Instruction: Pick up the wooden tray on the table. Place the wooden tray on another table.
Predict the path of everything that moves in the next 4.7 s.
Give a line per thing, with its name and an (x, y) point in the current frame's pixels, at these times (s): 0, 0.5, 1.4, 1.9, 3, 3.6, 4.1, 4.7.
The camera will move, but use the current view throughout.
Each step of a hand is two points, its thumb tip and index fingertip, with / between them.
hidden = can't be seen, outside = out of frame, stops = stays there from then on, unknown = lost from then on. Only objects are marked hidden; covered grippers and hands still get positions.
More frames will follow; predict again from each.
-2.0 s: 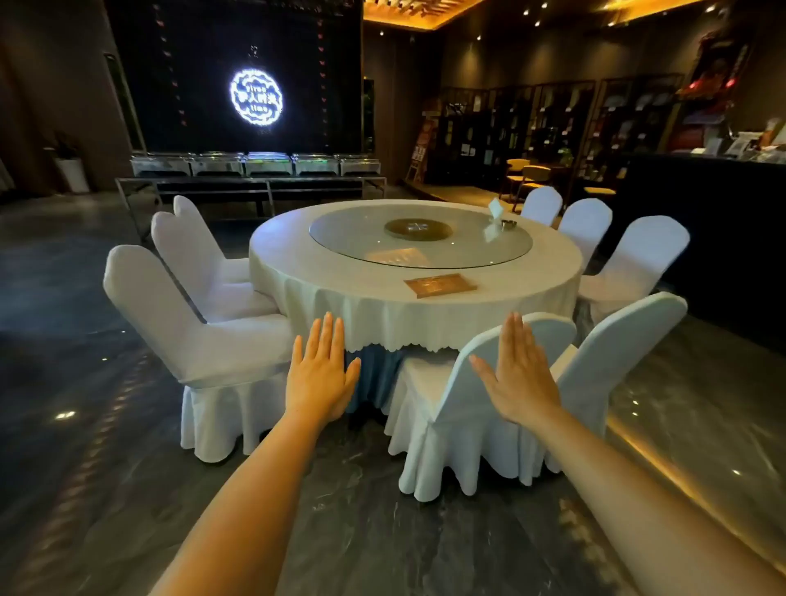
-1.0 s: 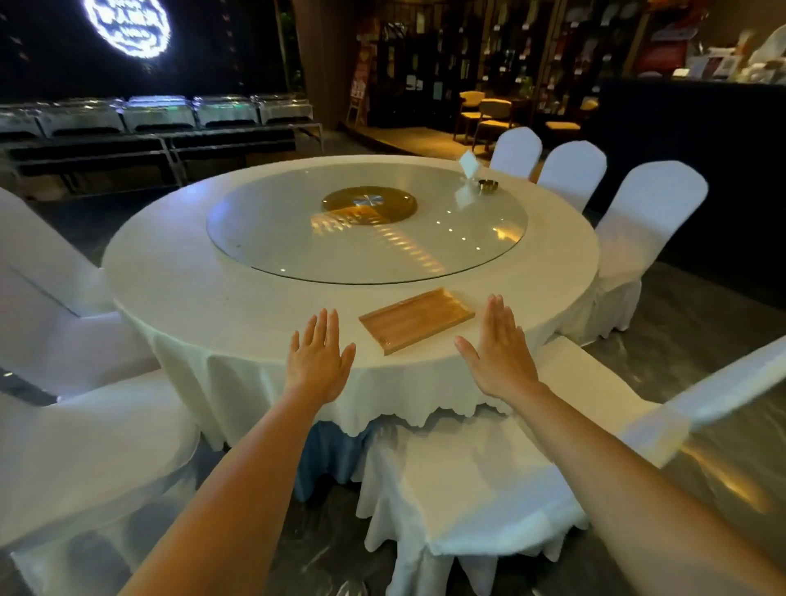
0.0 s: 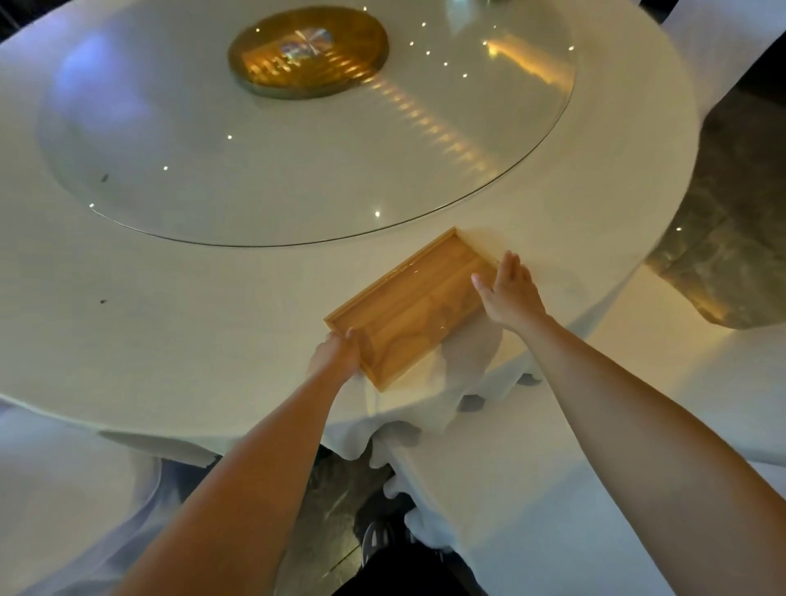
wooden tray: (414, 307) (412, 308) (360, 323) (121, 351) hidden outside outside outside
left hand: (349, 327)/(341, 342) (345, 326)/(342, 346) (270, 326)/(261, 338) outside unknown
right hand: (475, 275)/(511, 253) (466, 275)/(499, 257) (437, 307)/(465, 307) (219, 293)/(268, 274) outside outside outside outside

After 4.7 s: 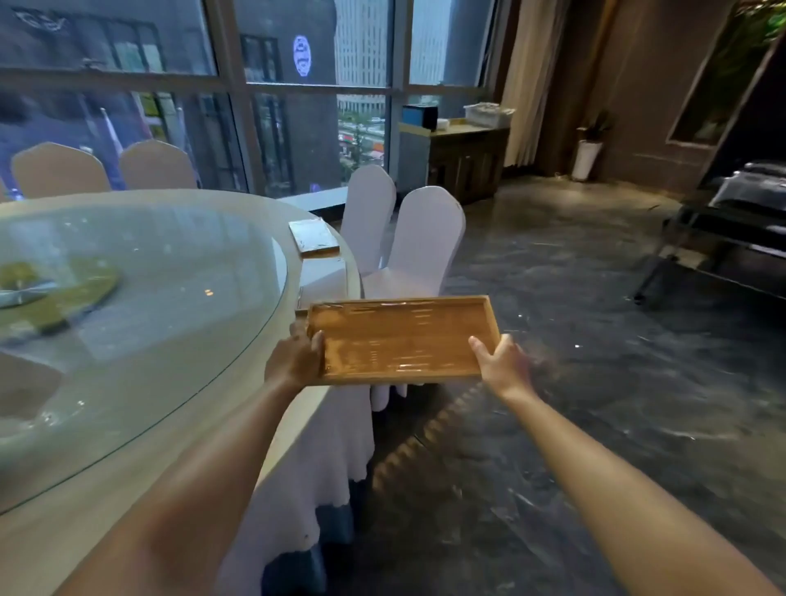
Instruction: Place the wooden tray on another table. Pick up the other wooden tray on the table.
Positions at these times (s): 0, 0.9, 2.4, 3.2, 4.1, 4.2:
wooden tray: (400, 339) (348, 227) (326, 273) (332, 274) stops
left hand: (317, 329)/(301, 335) (305, 238)/(293, 247) (312, 304)/(315, 320) (296, 277)/(289, 287) (312, 248)/(308, 263) (312, 249)/(308, 263)
right hand: (472, 335)/(493, 346) (380, 214)/(385, 218) (328, 260)/(328, 263) (319, 244)/(315, 248) (313, 218)/(312, 222) (313, 220)/(312, 223)

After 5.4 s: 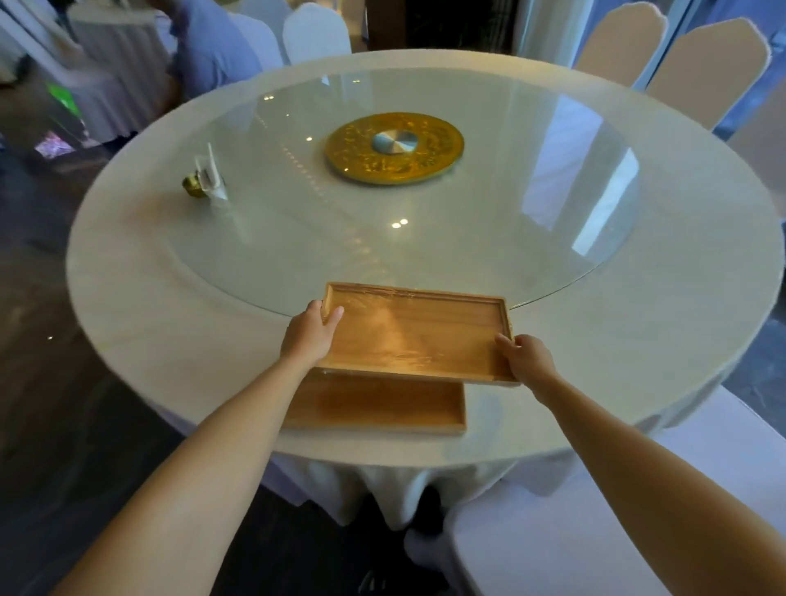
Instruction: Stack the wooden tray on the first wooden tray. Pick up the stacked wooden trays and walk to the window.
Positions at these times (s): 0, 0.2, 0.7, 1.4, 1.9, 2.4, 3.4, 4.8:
wooden tray: (375, 403) (375, 403) (375, 403) (368, 422) (369, 423) (380, 410) (724, 360) hidden
wooden tray: (416, 333) (384, 353) (370, 375) (370, 377) (372, 376) (383, 363) (775, 303) hidden
left hand: (338, 305)/(320, 303) (298, 326)/(295, 337) (289, 354)/(289, 358) (296, 358)/(290, 370) (295, 359)/(288, 373) (303, 343)/(296, 354) (647, 221)/(627, 257) unknown
right hand: (497, 333)/(503, 359) (468, 347)/(474, 370) (453, 366)/(461, 390) (451, 373)/(451, 401) (452, 373)/(454, 390) (459, 361)/(456, 381) outside unknown

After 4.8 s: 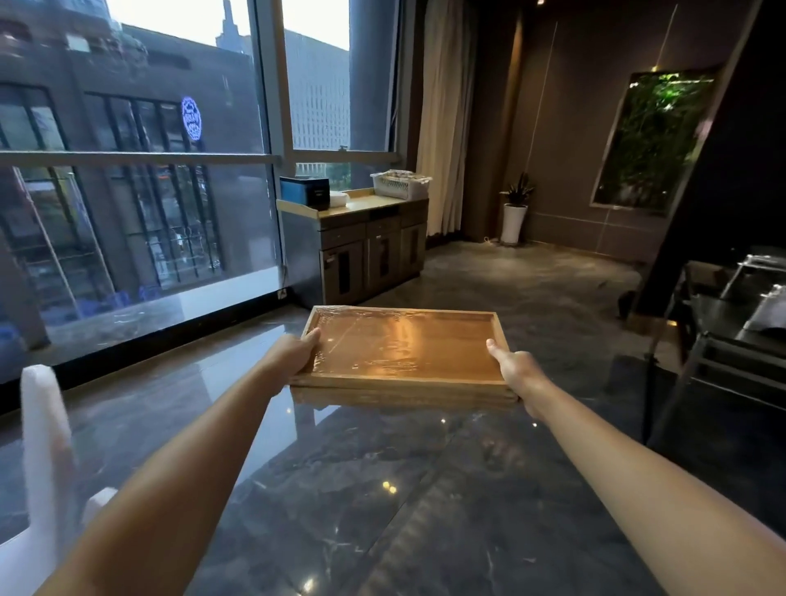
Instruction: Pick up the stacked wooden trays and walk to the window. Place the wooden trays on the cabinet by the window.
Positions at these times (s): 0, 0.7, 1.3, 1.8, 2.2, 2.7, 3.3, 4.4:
wooden tray: (403, 392) (432, 280) (435, 240) (422, 224) (407, 206) (394, 201) (377, 197) (360, 200)
wooden tray: (403, 345) (432, 257) (434, 226) (420, 213) (405, 196) (392, 193) (375, 190) (354, 195)
wooden tray: (403, 402) (432, 284) (436, 243) (422, 226) (407, 208) (395, 202) (378, 198) (361, 201)
left hand: (320, 329)/(319, 356) (390, 249)/(387, 264) (407, 220)/(404, 231) (398, 209)/(396, 218) (387, 192)/(386, 200) (377, 190)/(376, 197) (361, 188)/(360, 194) (344, 195)/(344, 201)
right hand: (487, 338)/(490, 359) (473, 252)/(472, 268) (462, 222)/(462, 233) (442, 208)/(442, 217) (424, 192)/(423, 200) (407, 189)/(407, 195) (387, 186)/(387, 192) (363, 191)/(364, 196)

